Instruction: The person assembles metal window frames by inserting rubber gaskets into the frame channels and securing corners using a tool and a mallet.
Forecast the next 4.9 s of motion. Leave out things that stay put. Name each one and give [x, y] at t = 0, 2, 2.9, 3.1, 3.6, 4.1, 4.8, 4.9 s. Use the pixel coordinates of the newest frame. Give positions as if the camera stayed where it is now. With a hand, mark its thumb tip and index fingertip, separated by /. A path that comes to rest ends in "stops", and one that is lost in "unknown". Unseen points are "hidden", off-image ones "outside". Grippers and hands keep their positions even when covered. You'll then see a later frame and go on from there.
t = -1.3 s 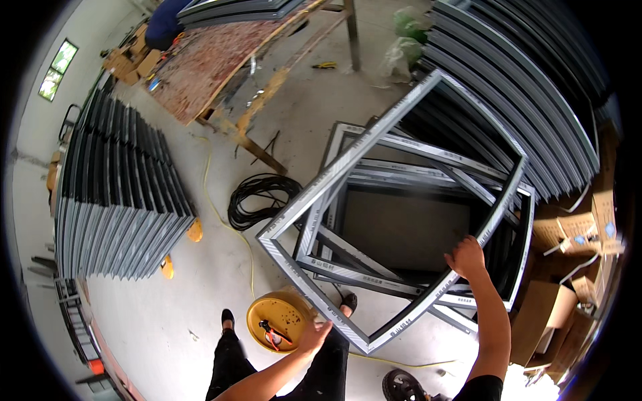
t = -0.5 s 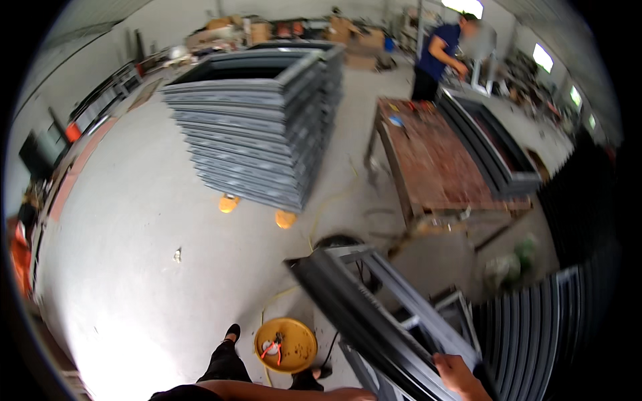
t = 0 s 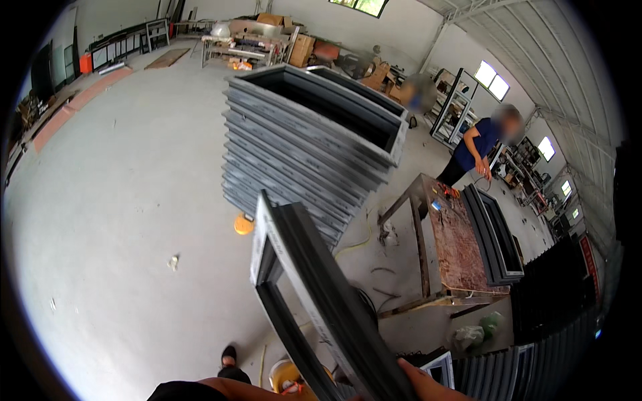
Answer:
grey metal window frame with white printed film: [321, 311] [331, 47] [308, 84] [301, 94] [323, 84] [343, 103] stops
left hand: outside outside [291, 92]/[282, 92] [291, 92]/[282, 93] [292, 90]/[288, 89] [307, 108]/[296, 116] stops
right hand: [399, 359]/[385, 366] [428, 25]/[436, 7] [378, 75]/[383, 68] [370, 90]/[375, 85] [401, 130]/[410, 136] [397, 142]/[389, 154] stops

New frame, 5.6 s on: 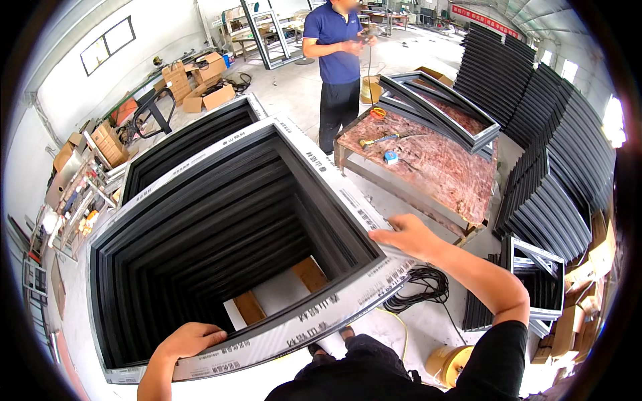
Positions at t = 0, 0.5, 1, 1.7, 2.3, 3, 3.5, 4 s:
grey metal window frame with white printed film: [236, 251] [233, 255] [214, 265] [362, 205] stops
orange-handled cutting pliers: [458, 377] [458, 377] [458, 377] [458, 377] [458, 377] [458, 377] [459, 372] [442, 387]
left hand: [225, 335]/[222, 337] [229, 339]/[228, 341] [175, 365]/[178, 369] outside/[343, 397] outside [494, 336]/[490, 332] [470, 357]/[466, 356] [471, 391]/[465, 393]
right hand: [373, 232]/[382, 237] [392, 254]/[395, 252] [321, 320]/[325, 302] [345, 360]/[351, 346] outside [471, 369]/[468, 368] [462, 372]/[460, 372] [448, 385]/[450, 383]

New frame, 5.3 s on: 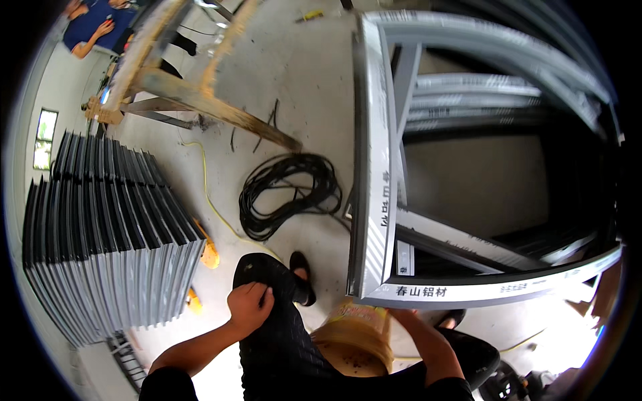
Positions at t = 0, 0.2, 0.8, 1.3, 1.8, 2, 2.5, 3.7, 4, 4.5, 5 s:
orange-handled cutting pliers: [371, 322] [378, 313] outside [371, 380] [377, 386] [384, 380] [394, 380] [384, 346] [384, 347] [386, 395] [387, 395]
long black rubber gasket strip, partly coiled: [291, 195] [289, 192] [423, 262] [387, 217] [394, 243] [397, 251] [396, 275] [390, 300] [391, 300] [386, 285] [374, 305]
left hand: [269, 289]/[264, 294] [266, 272]/[259, 279] [299, 393]/[345, 381] [301, 338]/[344, 337] [360, 309]/[379, 318] [352, 313]/[364, 320] [354, 333]/[357, 330] [335, 357]/[335, 353] [335, 359]/[333, 357] [339, 344]/[348, 339] [304, 391]/[340, 392]
right hand: [387, 313]/[390, 311] [373, 318]/[379, 310] outside [372, 394]/[368, 392] [356, 398]/[355, 383] [366, 395]/[366, 373] outside/[367, 369] [360, 373]/[371, 355] [367, 372]/[376, 363] outside [325, 395]/[338, 371]

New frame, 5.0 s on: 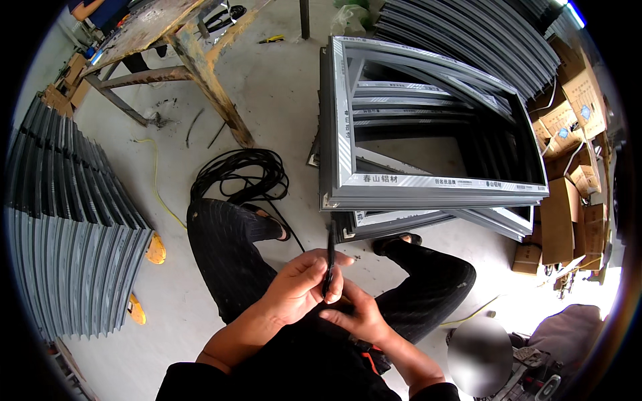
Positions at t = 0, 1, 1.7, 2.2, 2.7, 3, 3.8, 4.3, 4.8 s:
grey metal window frame with white printed film: [436, 125] [436, 125] [424, 145] stops
long black rubber gasket strip, partly coiled: [329, 269] [319, 226] [325, 243] [324, 234] [324, 242] [323, 237] stops
left hand: [318, 261]/[348, 261] [318, 207]/[313, 203] [327, 234]/[324, 235] [324, 211]/[315, 216] [325, 215]/[322, 224] [324, 216]/[325, 223] [312, 172]/[312, 174] [315, 162]/[309, 169] [313, 158]/[319, 160]
right hand: [322, 316]/[329, 279] [329, 261]/[331, 259] [326, 267]/[329, 257] [329, 257]/[328, 259] [327, 259]/[325, 266] [327, 257]/[325, 264] [329, 257]/[326, 257] stops

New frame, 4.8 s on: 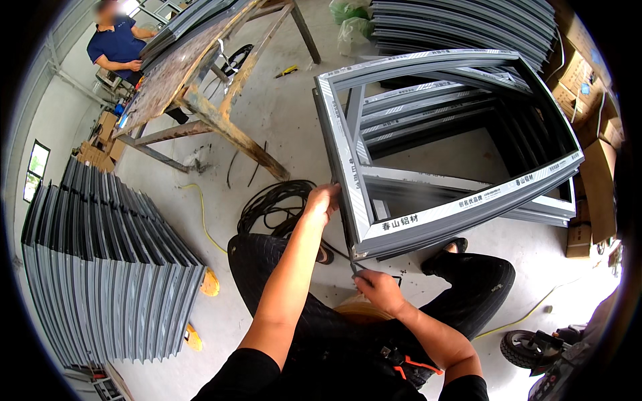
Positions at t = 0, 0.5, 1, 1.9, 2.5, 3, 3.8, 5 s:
grey metal window frame with white printed film: [446, 146] [446, 146] [446, 146] [446, 146] [455, 139] [448, 129] [443, 129] [446, 133]
long black rubber gasket strip, partly coiled: [350, 259] [350, 261] [350, 261] [346, 267] [354, 267] [358, 266] [364, 260] [450, 253]
left hand: [335, 184]/[342, 185] [332, 181]/[339, 187] [341, 200]/[347, 204] [346, 220]/[352, 224] [350, 229]/[355, 236] [357, 243]/[360, 247] [359, 257]/[364, 257] [369, 254]/[373, 258]
right hand: [357, 280]/[358, 280] [355, 280]/[357, 280] [357, 278]/[359, 278] [354, 280]/[358, 279] [356, 278]/[359, 277] [359, 278]/[361, 273] [374, 261]/[374, 254] [536, 228]/[543, 220]

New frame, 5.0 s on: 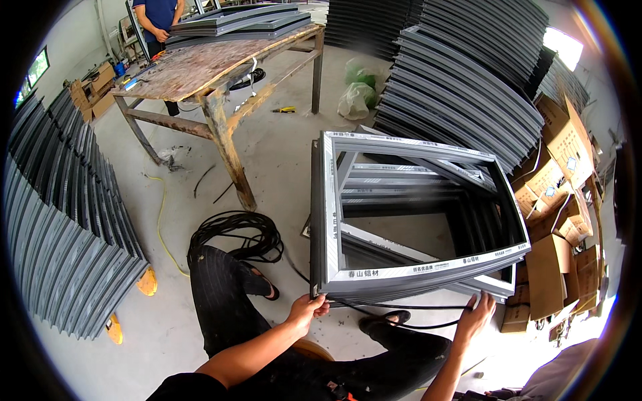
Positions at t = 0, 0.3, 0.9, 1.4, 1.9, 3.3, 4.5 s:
grey metal window frame with white printed film: [416, 211] [417, 210] [380, 186] [377, 186] [378, 190] [388, 195] [398, 198]
long black rubber gasket strip, partly coiled: [396, 307] [390, 285] [334, 203] [351, 230] [355, 245] [361, 247] [374, 259]
left hand: [324, 295]/[325, 300] [317, 291]/[318, 294] [266, 176]/[266, 182] [268, 176]/[271, 183] [271, 180]/[270, 188] [283, 186]/[283, 197] [315, 203]/[314, 206]
right hand: [474, 296]/[481, 291] [446, 254]/[449, 252] [377, 216]/[383, 222] [460, 273]/[463, 257] [482, 290]/[485, 283] [478, 283]/[480, 285] [456, 306]/[470, 297]

